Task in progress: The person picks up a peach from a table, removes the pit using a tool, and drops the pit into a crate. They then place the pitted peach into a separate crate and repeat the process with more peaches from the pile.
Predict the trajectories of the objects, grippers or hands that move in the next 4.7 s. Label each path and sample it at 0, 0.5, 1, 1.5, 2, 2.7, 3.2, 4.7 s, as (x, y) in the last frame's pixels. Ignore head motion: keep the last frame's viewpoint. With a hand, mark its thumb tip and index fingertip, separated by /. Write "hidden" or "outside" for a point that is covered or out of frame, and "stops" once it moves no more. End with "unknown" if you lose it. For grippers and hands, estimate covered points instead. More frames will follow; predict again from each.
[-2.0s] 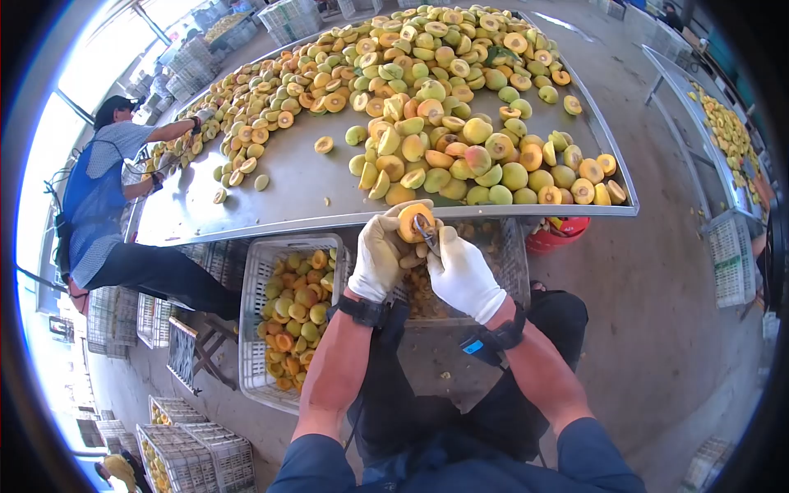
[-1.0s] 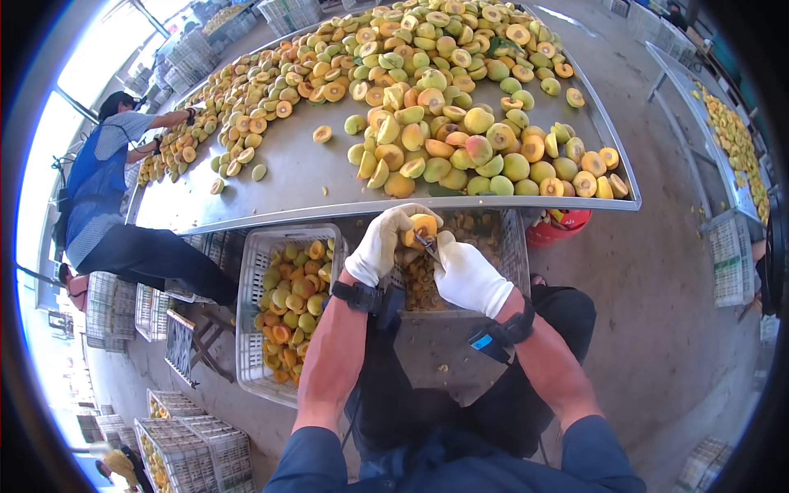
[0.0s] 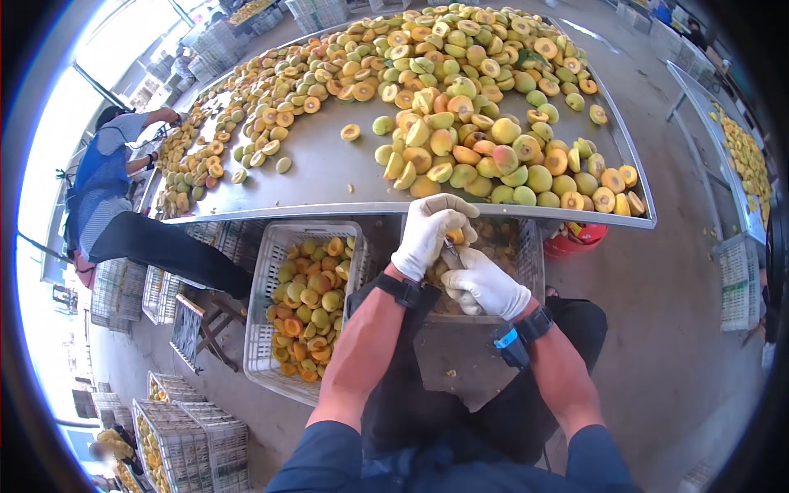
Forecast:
metal pitting tool: (450, 254) (452, 254) (476, 259) (470, 261) (486, 226) (458, 220) (456, 226) (462, 254)
orange peach half: (452, 234) (436, 224) (388, 226) hidden hidden hidden hidden hidden
yellow-green peach half: (440, 173) (440, 173) (440, 173) (440, 173) (431, 172) (451, 207) (449, 212) (438, 219)
peach pit with yellow flesh: hidden hidden hidden hidden hidden (454, 210) (452, 213) (455, 239)
left hand: (458, 219)/(471, 214) (439, 201)/(453, 203) (384, 208)/(393, 201) (436, 194)/(431, 170) (414, 167)/(438, 156) (441, 186)/(462, 194) (435, 190)/(462, 204) (437, 194)/(458, 191)
right hand: (447, 280)/(441, 267) (451, 282)/(445, 261) (493, 275)/(483, 245) (488, 273)/(485, 264) (500, 249)/(500, 223) (465, 246)/(471, 214) (459, 246)/(464, 235) (464, 284)/(458, 268)

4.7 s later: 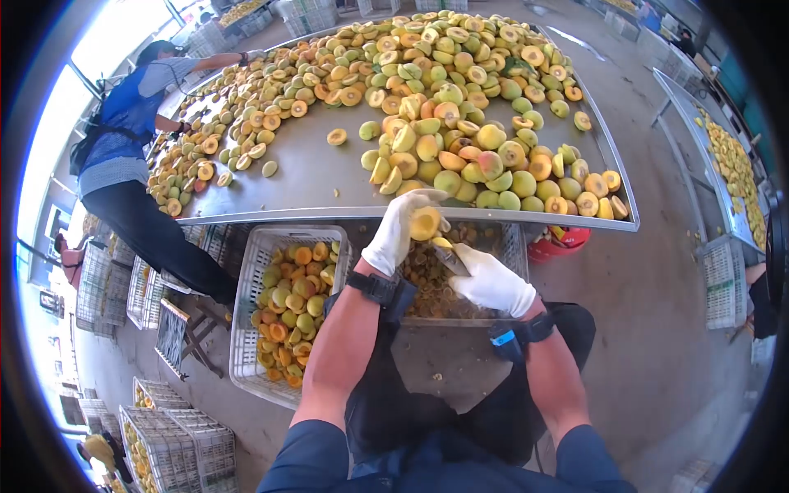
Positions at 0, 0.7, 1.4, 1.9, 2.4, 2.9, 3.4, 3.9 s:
metal pitting tool: (449, 258) (460, 266) (474, 261) (451, 235) (447, 234) (444, 239) (444, 246) (433, 249)
pale green peach half: (448, 182) (448, 182) (448, 182) (425, 222) (432, 228) (432, 232) (439, 231) (438, 228)
left hand: (424, 199)/(444, 196) (294, 220)/(286, 223) (451, 187)/(451, 165) (416, 200)/(453, 205) (428, 198)/(460, 217) (431, 201)/(459, 220) (448, 200)/(462, 217) (444, 207)/(458, 209)
right hand: (451, 287)/(444, 272) (480, 279)/(469, 258) (490, 274)/(477, 247) (459, 260)/(462, 218) (455, 255)/(461, 239) (454, 260)/(457, 246) (441, 264)/(448, 249) (431, 271)/(423, 254)

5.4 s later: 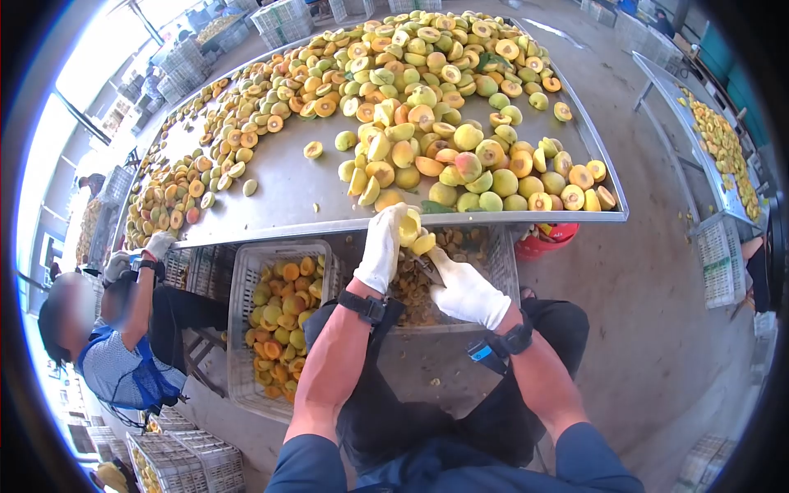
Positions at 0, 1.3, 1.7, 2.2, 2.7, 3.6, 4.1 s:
metal pitting tool: (427, 265) (455, 269) (454, 272) (451, 237) (426, 242) (427, 270) (420, 255)
orange peach half: (388, 201) (393, 200) (398, 200) (393, 216) (413, 233) (417, 256) (416, 237)
peach pit with orange flesh: hidden hidden hidden (394, 216) (416, 233) (420, 258) (415, 242)
left hand: (395, 203)/(414, 209) (401, 201)/(383, 197) (405, 205)/(386, 200) (364, 200)/(405, 198) (390, 200)/(427, 228) (416, 219)/(428, 245) (410, 214)/(431, 227)
right hand: (434, 287)/(426, 243) (474, 278)/(466, 262) (471, 283)/(463, 266) (457, 262)/(457, 221) (437, 262)/(443, 249) (438, 283)/(440, 272) (420, 272)/(425, 254)

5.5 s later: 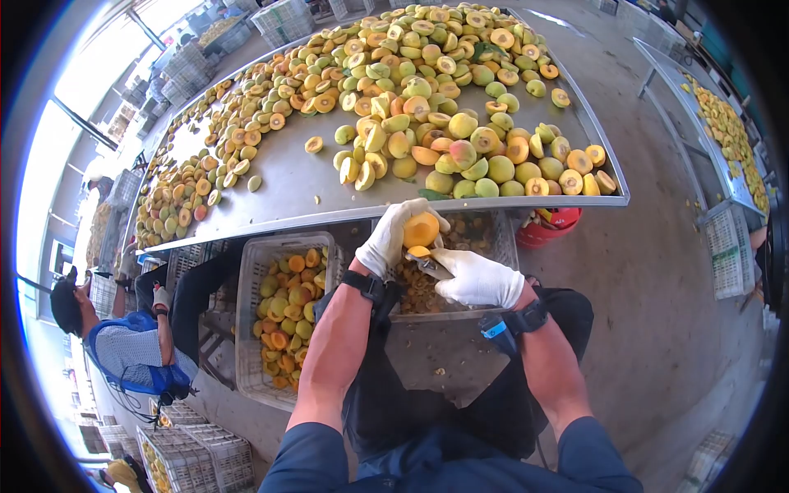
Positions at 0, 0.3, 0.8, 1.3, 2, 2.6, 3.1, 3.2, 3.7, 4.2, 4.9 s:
metal pitting tool: (430, 266) (451, 258) (448, 259) (453, 262) (452, 253) (417, 297) (410, 310) (411, 308) (408, 310) (422, 330) (412, 323)
orange peach half: (420, 229) (412, 225) (282, 286) hidden hidden hidden hidden hidden hidden hidden hidden
yellow peach half: (365, 176) (365, 176) (365, 176) (363, 178) (399, 174) (382, 297) (395, 303) (398, 304) (385, 313) (413, 319) (411, 307)
left hand: (427, 206)/(444, 228) (408, 196)/(427, 218) (293, 245)/(276, 254) (359, 173)/(346, 193) (398, 170)/(398, 164) (357, 283)/(390, 279) (371, 299)/(402, 279) (373, 298)/(406, 279) (359, 291)/(402, 287) (414, 291)/(435, 308) (403, 288)/(418, 294)
right hand: (444, 290)/(432, 274) (468, 277)/(449, 241) (468, 269)/(460, 252) (462, 265)/(463, 263) (463, 263)/(455, 239) (427, 315)/(420, 279) (422, 332)/(423, 302) (422, 328)/(430, 309) (415, 334)/(421, 319) (432, 347)/(432, 330) (409, 347)/(409, 324)

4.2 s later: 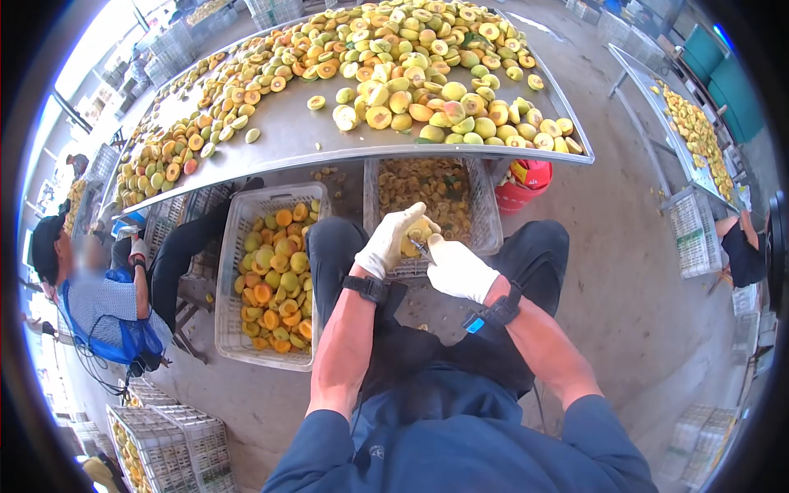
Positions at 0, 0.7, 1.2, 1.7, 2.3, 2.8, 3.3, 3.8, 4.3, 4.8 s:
metal pitting tool: (423, 249) (416, 240) (431, 224) (441, 201) (440, 198) (441, 210) (427, 217) (443, 212) (426, 225) (422, 247)
yellow peach half: (418, 233) (416, 221) (434, 207) (416, 178) hidden hidden hidden hidden hidden hidden
pale yellow peach half: (346, 117) (346, 117) (346, 117) (346, 117) (346, 117) (352, 118) (371, 149) (397, 194) (414, 234) (399, 238)
left hand: (420, 205)/(436, 225) (409, 203)/(422, 212) (430, 185)/(442, 202) (417, 162)/(416, 162) (313, 153)/(301, 152) (354, 111)/(342, 111) (371, 140)/(362, 136) (393, 184)/(398, 187) (402, 210)/(413, 223) (381, 215)/(410, 215)
right hand: (434, 264)/(432, 250) (414, 261)/(411, 243) (429, 239)/(435, 237) (450, 220)/(445, 179) (460, 210)/(447, 189) (454, 218)/(442, 197) (442, 226)/(431, 205) (451, 224)/(441, 198) (418, 239)/(417, 228) (422, 259)/(427, 243)

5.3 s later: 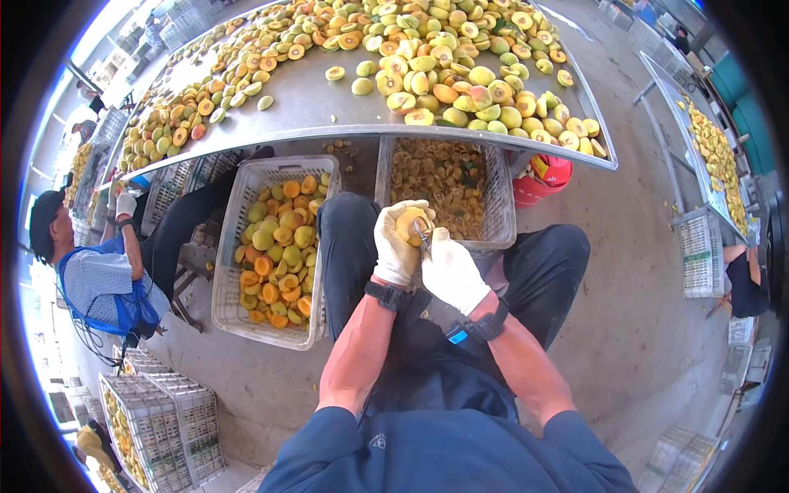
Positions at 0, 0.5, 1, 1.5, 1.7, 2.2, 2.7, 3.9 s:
metal pitting tool: (424, 234) (421, 240) (424, 228) (432, 242) (430, 243) (423, 248) (426, 248) (436, 256)
pale yellow peach half: (412, 226) (413, 227) (415, 223) (423, 231) (422, 230) (421, 232) (424, 232) (443, 237)
left hand: (396, 205)/(422, 203) (400, 207)/(423, 207) (398, 204)/(424, 200) (418, 206)/(437, 215) (418, 200)/(432, 207) (420, 207)/(428, 212) (425, 205)/(433, 216) (442, 216)/(450, 226)
right hand: (429, 254)/(434, 239) (430, 260)/(432, 239) (433, 247)/(437, 233) (444, 260)/(442, 240) (434, 258)/(437, 241) (425, 261)/(426, 245) (430, 267)/(430, 250) (434, 273)/(434, 267)

